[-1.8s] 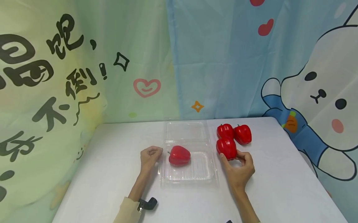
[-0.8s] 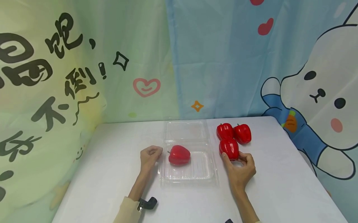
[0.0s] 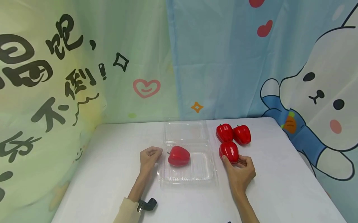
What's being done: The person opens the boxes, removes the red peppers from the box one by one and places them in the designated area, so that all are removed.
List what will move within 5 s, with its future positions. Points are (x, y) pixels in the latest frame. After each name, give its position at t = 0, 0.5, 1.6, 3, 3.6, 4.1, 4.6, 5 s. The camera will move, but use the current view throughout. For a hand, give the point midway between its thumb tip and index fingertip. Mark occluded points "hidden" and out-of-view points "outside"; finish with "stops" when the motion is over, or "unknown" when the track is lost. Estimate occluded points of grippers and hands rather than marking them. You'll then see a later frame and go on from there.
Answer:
right hand: (234, 154) (234, 156) (238, 152) (207, 149) (196, 153) (190, 152) (188, 153) (187, 153)

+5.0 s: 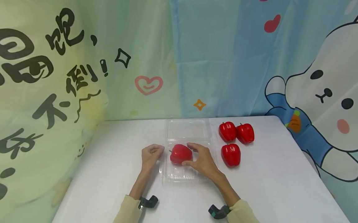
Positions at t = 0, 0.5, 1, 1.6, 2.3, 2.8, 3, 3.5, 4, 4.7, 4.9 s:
red bell pepper: (181, 154) (181, 154) (181, 154) (182, 154) (183, 151) (184, 147) (185, 145) (190, 143) (194, 142) (198, 141) (201, 140)
right hand: (189, 152) (188, 152) (188, 152) (188, 153) (189, 149) (190, 146) (191, 145) (197, 143) (202, 142) (205, 141) (208, 140)

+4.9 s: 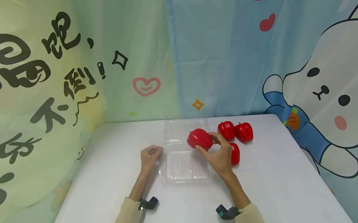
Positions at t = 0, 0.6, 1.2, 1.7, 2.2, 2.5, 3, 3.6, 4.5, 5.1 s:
red bell pepper: (200, 140) (209, 138) (214, 137) (219, 137) (222, 138) (225, 138) (230, 137) (235, 138) (244, 141) (250, 144)
right hand: (206, 140) (216, 138) (222, 137) (227, 137) (230, 137) (232, 137) (237, 136) (243, 137) (251, 140) (257, 143)

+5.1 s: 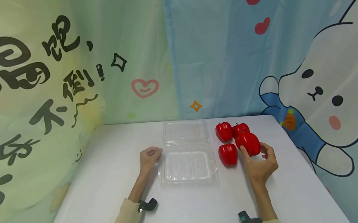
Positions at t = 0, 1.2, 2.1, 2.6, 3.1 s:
red bell pepper: (247, 144) (250, 149) (250, 154) stops
right hand: (255, 143) (256, 148) (256, 153) stops

